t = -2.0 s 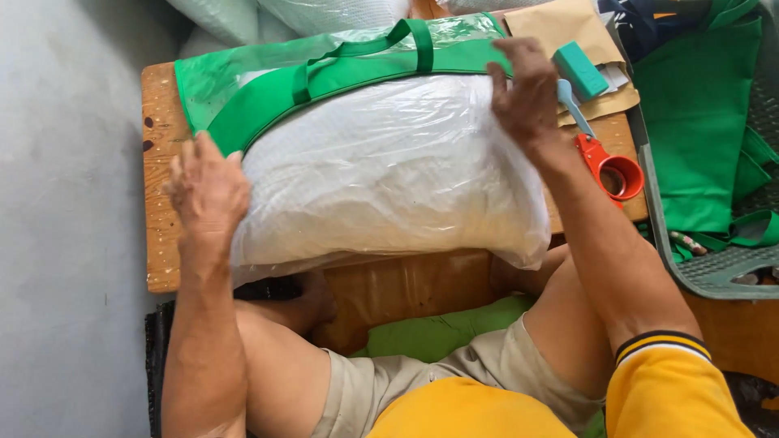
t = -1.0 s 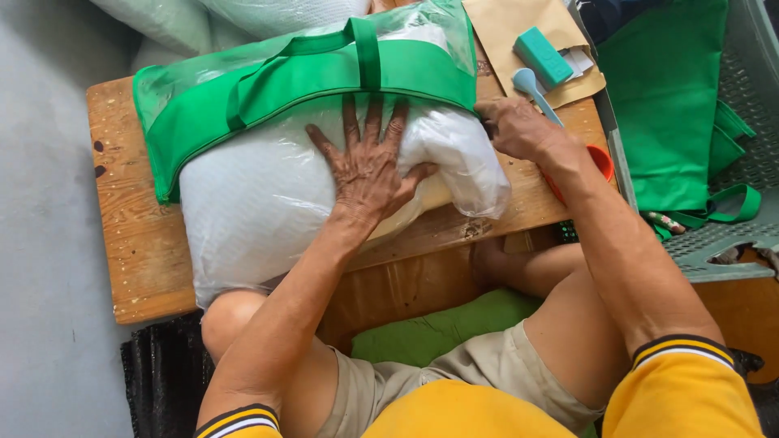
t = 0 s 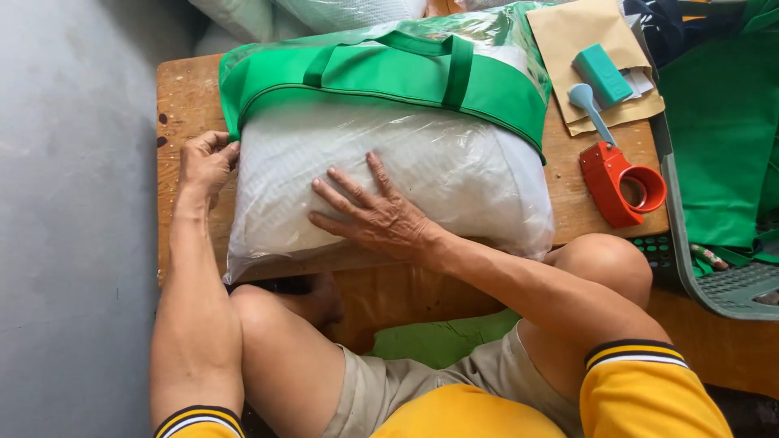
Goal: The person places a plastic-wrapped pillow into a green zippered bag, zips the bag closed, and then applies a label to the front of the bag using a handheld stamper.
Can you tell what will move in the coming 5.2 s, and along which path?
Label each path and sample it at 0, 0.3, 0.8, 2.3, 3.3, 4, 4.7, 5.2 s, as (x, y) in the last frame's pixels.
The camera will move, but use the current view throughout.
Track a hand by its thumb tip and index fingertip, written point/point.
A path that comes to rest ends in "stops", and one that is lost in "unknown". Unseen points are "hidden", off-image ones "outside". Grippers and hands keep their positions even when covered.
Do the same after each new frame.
white plastic-wrapped pillow: (389, 148) (380, 141) (375, 130) (388, 118) (371, 98) (360, 109) (364, 106) (376, 91)
green and clear zippered bag: (383, 61) (376, 60) (360, 57) (393, 62) (345, 57) (337, 57) (348, 47) (358, 41)
left hand: (240, 140)/(240, 134) (240, 175)/(243, 165) (219, 189)/(219, 189) (345, 155)/(346, 131) (250, 202)/(251, 193) (191, 164)/(189, 154) (444, 126)/(466, 111) (414, 169)/(390, 154)
right hand: (346, 222)/(312, 214) (338, 200)/(310, 178) (422, 112)/(421, 86) (556, 158)/(554, 124) (323, 193)/(280, 165) (513, 110)/(513, 88) (533, 103)/(520, 109) (527, 127)/(520, 110)

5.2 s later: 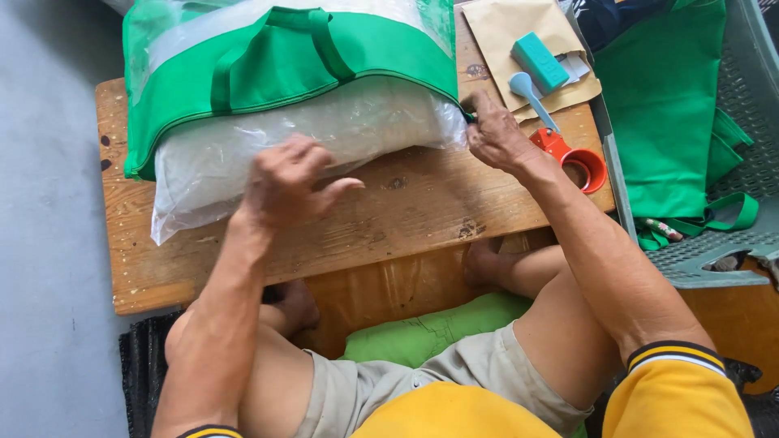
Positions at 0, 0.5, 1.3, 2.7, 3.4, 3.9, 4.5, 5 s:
white plastic-wrapped pillow: (302, 100) (294, 106) (330, 155) (319, 113) (320, 107) (319, 107) (316, 119) (318, 115)
green and clear zippered bag: (290, 49) (287, 43) (318, 101) (309, 104) (317, 98) (311, 101) (312, 105) (313, 108)
left hand: (352, 174)/(326, 162) (199, 169)/(170, 141) (202, 222)/(198, 214) (347, 230)/(353, 225) (348, 229)/(340, 221) (425, 306)/(416, 295) (416, 206)/(407, 191) (409, 218)/(408, 217)
right hand: (468, 122)/(459, 105) (427, 126)/(441, 98) (289, 266)/(306, 266) (369, 178)/(387, 179) (368, 172)/(382, 169) (368, 168)/(379, 163) (426, 132)/(431, 157) (411, 162)/(417, 160)

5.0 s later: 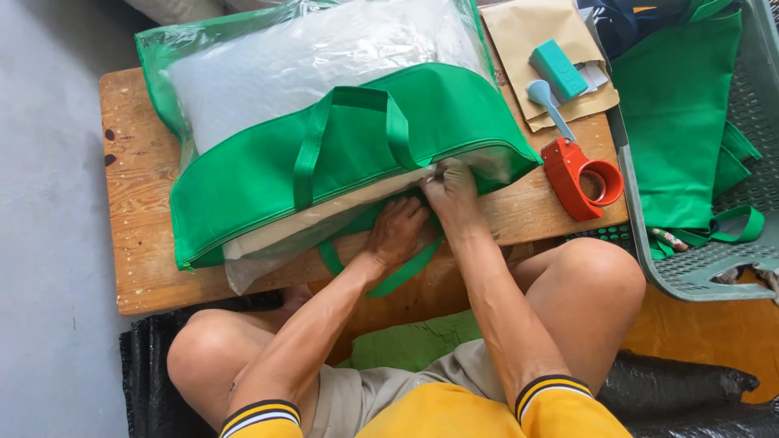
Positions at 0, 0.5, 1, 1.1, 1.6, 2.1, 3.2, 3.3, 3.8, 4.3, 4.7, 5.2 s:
white plastic-wrapped pillow: (335, 116) (335, 105) (339, 82) (338, 78) (336, 75) (327, 80) (334, 164) (338, 171) (354, 151) (349, 142) (348, 127) (355, 125)
green and clear zippered bag: (331, 109) (338, 101) (346, 85) (345, 82) (341, 81) (334, 84) (342, 169) (345, 177) (354, 166) (353, 158) (352, 145) (359, 139)
left hand: (425, 223)/(423, 222) (414, 238)/(411, 233) (380, 240)/(378, 231) (377, 239)/(377, 230) (378, 240)/(384, 227) (382, 235)/(380, 227) (355, 400)/(349, 372) (336, 344)/(349, 324) (277, 178)/(212, 139) (197, 106)/(187, 131) (186, 121)/(192, 97) (187, 101)/(199, 89)
right hand: (425, 166)/(431, 164) (386, 155)/(397, 173) (313, 163)/(322, 163) (309, 161)/(318, 156) (317, 180)/(346, 141) (357, 214)/(357, 222) (411, 424)/(421, 413) outside/(406, 414) (382, 150)/(382, 101) (451, 41)/(495, 34) (498, 49)/(475, 35) (530, 9)/(512, 4)

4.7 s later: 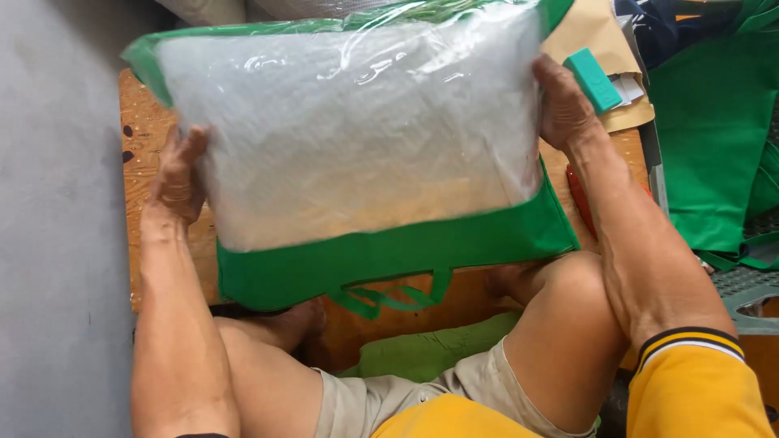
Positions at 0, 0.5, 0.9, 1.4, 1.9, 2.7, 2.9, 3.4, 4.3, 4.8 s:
left hand: (200, 130)/(207, 101) (202, 110)/(214, 93) (213, 112)/(257, 122) (220, 129)/(223, 153) (332, 169)/(303, 91) (341, 194)/(305, 103) (346, 197)/(305, 104) (344, 195)/(310, 100) (366, 183)/(348, 116) (366, 185)/(348, 117)
right hand: (529, 66)/(503, 47) (566, 26)/(546, 16) (528, 53)/(501, 85) (504, 61)/(541, 29) (435, 105)/(493, 52) (410, 188)/(431, 92) (405, 204)/(419, 113) (563, 101)/(581, 80) (640, 96)/(645, 93) (633, 91)/(649, 88)

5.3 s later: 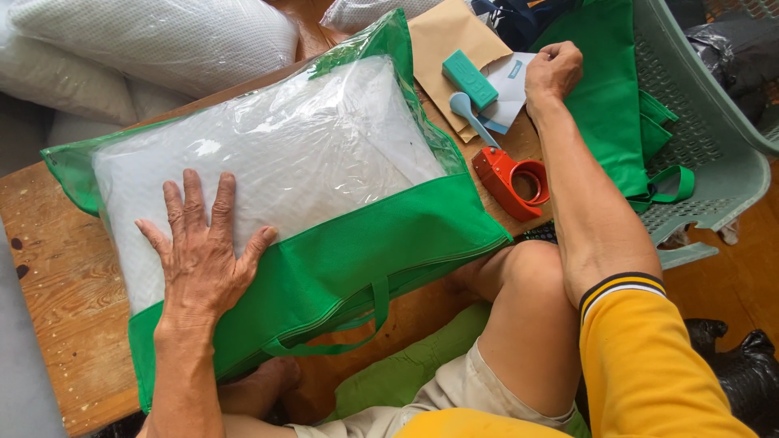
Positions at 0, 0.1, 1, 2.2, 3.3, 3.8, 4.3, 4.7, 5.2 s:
white and blue QOZY label card: (505, 89) (511, 90) (303, 115) (274, 195) (280, 200) (281, 197) (254, 189) (217, 190) (288, 197)
teal block stamper: (470, 79) (470, 79) (470, 79) (269, 102) (283, 128) (274, 188) (341, 90) (283, 189) (312, 112)
left hand: (271, 235)/(229, 176) (270, 235)/(228, 177) (247, 231)/(272, 189) (241, 226)/(205, 200) (245, 229)/(206, 218) (247, 234)/(215, 223) (225, 219)/(199, 205) (261, 214)/(239, 203) (237, 224)/(189, 218)
right hand: (548, 61)/(541, 55) (559, 59)/(553, 54) (391, 117)/(401, 96) (308, 127)/(281, 100) (296, 154)/(281, 136) (300, 212)/(277, 191) (341, 116)/(360, 77) (287, 211)/(282, 205) (316, 137)/(326, 110)

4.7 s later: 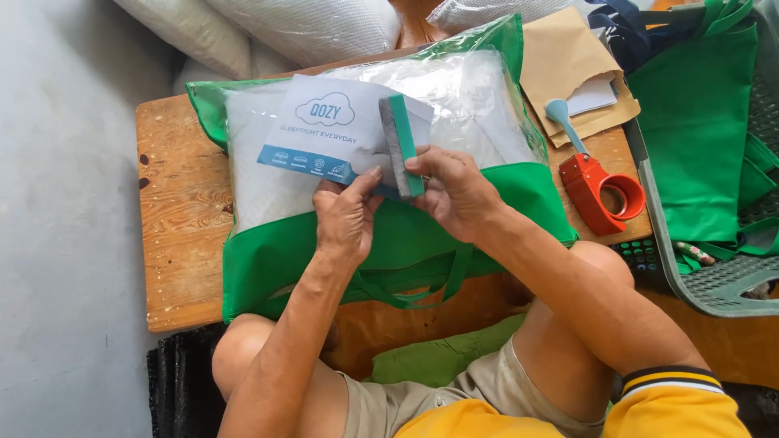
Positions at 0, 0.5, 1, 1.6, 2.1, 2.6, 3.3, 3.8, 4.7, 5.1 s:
white and blue QOZY label card: (344, 136) (394, 159) (394, 157) (401, 145) (401, 147) (399, 150) (408, 156) (406, 164) (410, 158) (413, 156)
teal block stamper: (402, 146) (437, 85) (403, 86) (385, 130) (373, 187) (494, 98) (401, 118) (423, 81) (441, 111) (469, 122)
left hand: (377, 164)/(358, 152) (351, 171)/(312, 158) (362, 181)/(325, 170) (358, 176)/(323, 167) (355, 182)/(328, 169) (356, 174)/(329, 168) (391, 204)/(402, 208) (399, 235)/(407, 208) (421, 213)/(372, 155) (427, 222)/(384, 153)
right hand: (408, 162)/(401, 158) (441, 105)/(452, 84) (409, 104)/(405, 68) (407, 154)/(386, 124) (388, 208)/(367, 173) (486, 120)/(506, 79) (424, 140)/(414, 110) (433, 104)/(424, 71) (447, 147)/(449, 104) (466, 158)/(473, 118)

